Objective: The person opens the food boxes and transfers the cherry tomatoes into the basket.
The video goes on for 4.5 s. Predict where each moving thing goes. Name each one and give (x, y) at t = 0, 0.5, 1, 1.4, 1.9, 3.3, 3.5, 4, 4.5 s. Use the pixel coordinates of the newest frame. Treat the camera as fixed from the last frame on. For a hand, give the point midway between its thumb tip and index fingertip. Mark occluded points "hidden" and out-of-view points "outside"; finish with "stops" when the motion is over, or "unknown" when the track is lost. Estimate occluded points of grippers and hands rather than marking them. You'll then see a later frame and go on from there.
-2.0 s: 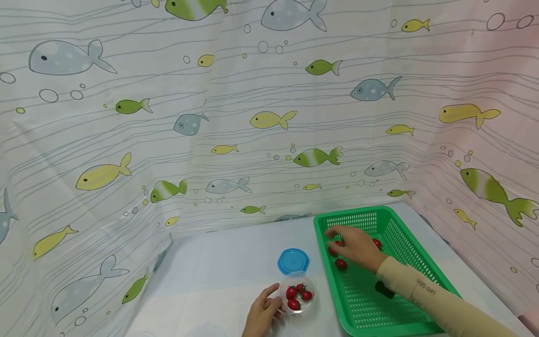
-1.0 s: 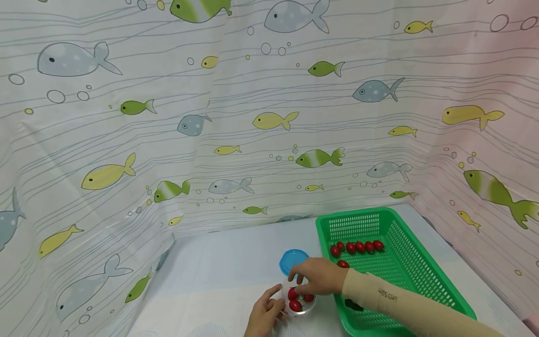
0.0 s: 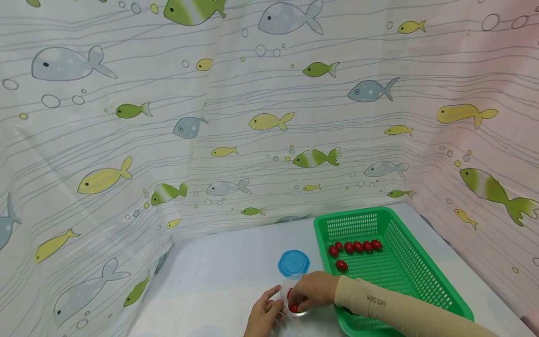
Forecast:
red cherry tomato: (294, 307) (297, 309) (297, 310) (293, 303) (293, 282) (347, 244) (349, 248) (350, 262) (350, 263)
right hand: (290, 312) (292, 316) (291, 315) (286, 306) (287, 284) (342, 244) (343, 250) (344, 263) (345, 264)

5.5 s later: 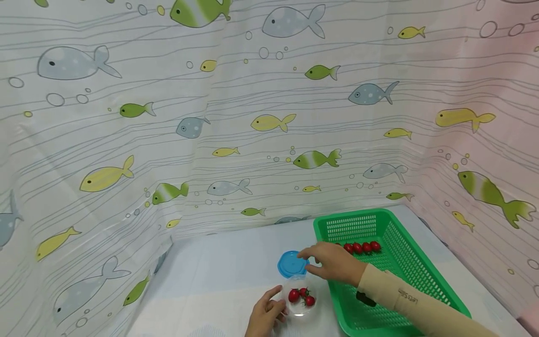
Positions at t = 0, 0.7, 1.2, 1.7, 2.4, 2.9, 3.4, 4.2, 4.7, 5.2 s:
red cherry tomato: (294, 296) (294, 296) (295, 301) (300, 308) (294, 291) (315, 251) (340, 242) (359, 248) (361, 261) (362, 263)
right hand: (297, 266) (285, 297) (290, 305) (294, 312) (287, 294) (309, 257) (334, 245) (352, 255) (358, 264) (357, 263)

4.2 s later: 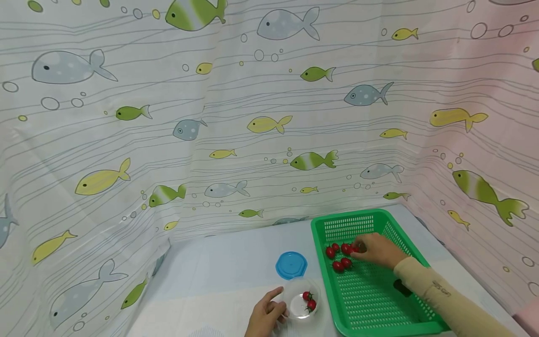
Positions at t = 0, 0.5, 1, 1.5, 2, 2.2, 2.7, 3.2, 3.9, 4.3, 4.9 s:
red cherry tomato: (356, 248) (359, 261) stops
right hand: (349, 255) (355, 264) (355, 263) (331, 247) (307, 259) (299, 271) (293, 299) (298, 314) (302, 316) (304, 317) (303, 321)

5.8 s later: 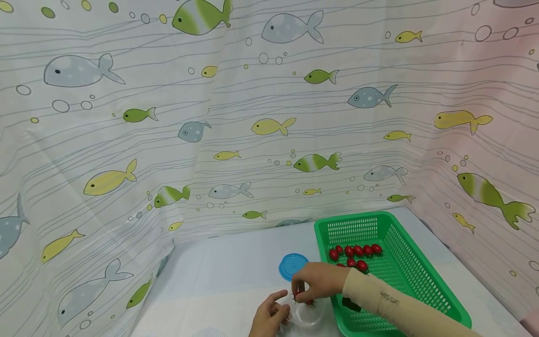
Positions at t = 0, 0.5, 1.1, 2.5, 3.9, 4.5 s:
red cherry tomato with stem: (300, 294) (303, 263) (318, 245) (363, 245) (372, 261) (372, 262)
right hand: (291, 301) (296, 267) (311, 250) (355, 248) (367, 258) (338, 245)

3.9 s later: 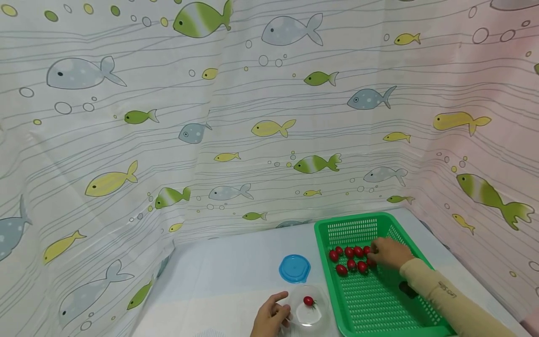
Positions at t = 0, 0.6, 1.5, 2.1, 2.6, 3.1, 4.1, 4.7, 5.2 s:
red cherry tomato: (309, 301) (309, 301) (309, 301) hidden hidden (310, 310) (299, 305) (308, 274) (338, 246)
right hand: (367, 259) (338, 246) (294, 282) (294, 302) (299, 309) (305, 316) (292, 310) (302, 278) (332, 249)

